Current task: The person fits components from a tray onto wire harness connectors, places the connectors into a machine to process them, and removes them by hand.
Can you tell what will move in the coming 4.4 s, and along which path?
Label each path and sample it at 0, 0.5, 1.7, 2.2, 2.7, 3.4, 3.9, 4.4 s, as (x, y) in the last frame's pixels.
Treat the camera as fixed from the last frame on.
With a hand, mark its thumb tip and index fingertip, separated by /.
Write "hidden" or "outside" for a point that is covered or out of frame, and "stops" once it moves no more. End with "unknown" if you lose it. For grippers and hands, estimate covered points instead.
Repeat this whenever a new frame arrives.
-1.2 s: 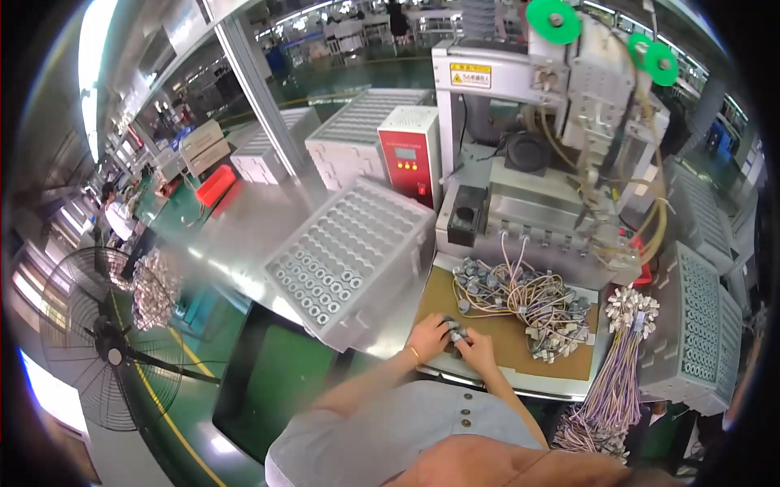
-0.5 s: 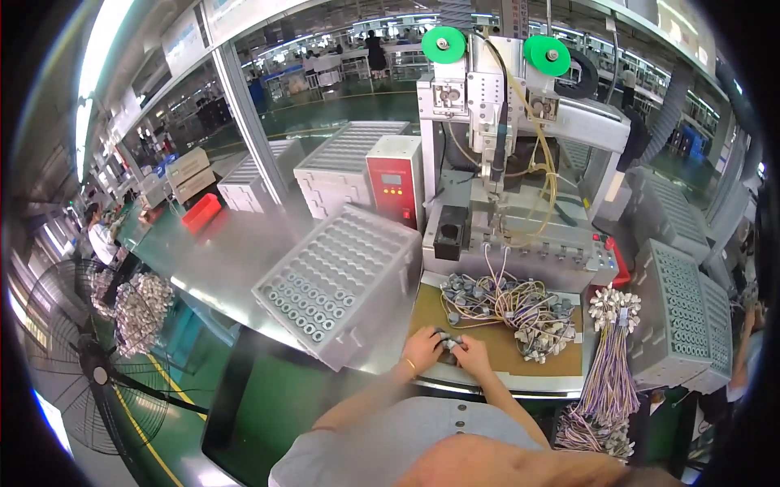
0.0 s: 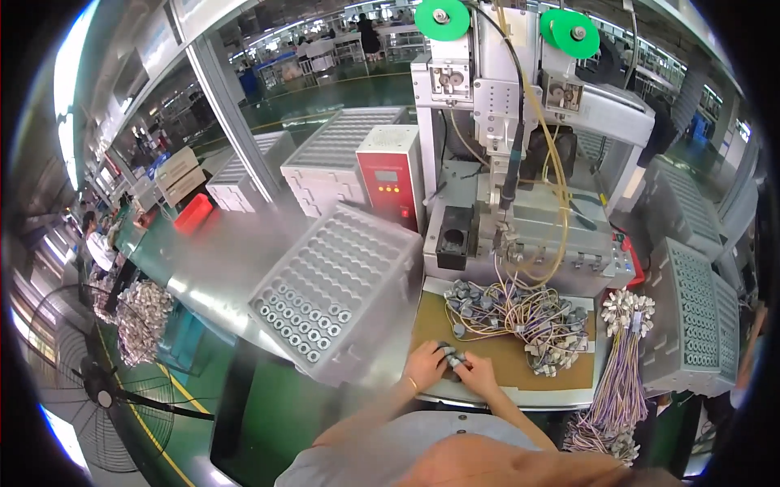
left hand: (445, 359)/(446, 354) (444, 358)/(451, 347) (443, 362)/(450, 350) (430, 365)/(431, 360) (432, 364)/(434, 359) (433, 363)/(433, 359) (422, 366)/(425, 359) (421, 363)/(428, 356)
right hand: (457, 365)/(463, 367) (451, 365)/(461, 367) (453, 368)/(459, 366) (458, 365)/(465, 368) (450, 356)/(454, 353) (450, 357)/(454, 353) (445, 362)/(445, 348) (627, 289)/(628, 292)

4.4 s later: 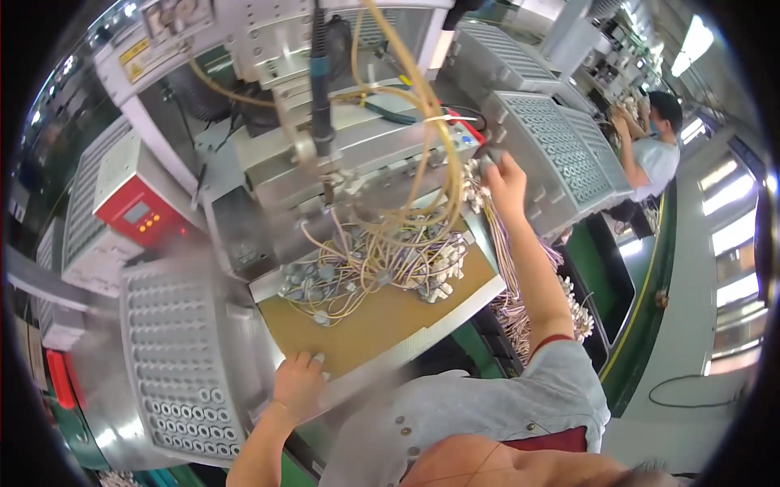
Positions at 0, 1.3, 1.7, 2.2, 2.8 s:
tangled bundle of wire harnesses: (375, 262) (375, 262) (375, 262) (377, 256) (364, 304)
left hand: (321, 377)/(321, 366) (289, 263)/(301, 262) (290, 300)/(277, 292) (364, 286)/(366, 275) (382, 329)/(338, 312)
right hand: (485, 169)/(487, 170) (335, 239)/(331, 230) (325, 261)/(324, 255) (456, 254)/(456, 237) (451, 251)/(440, 228)

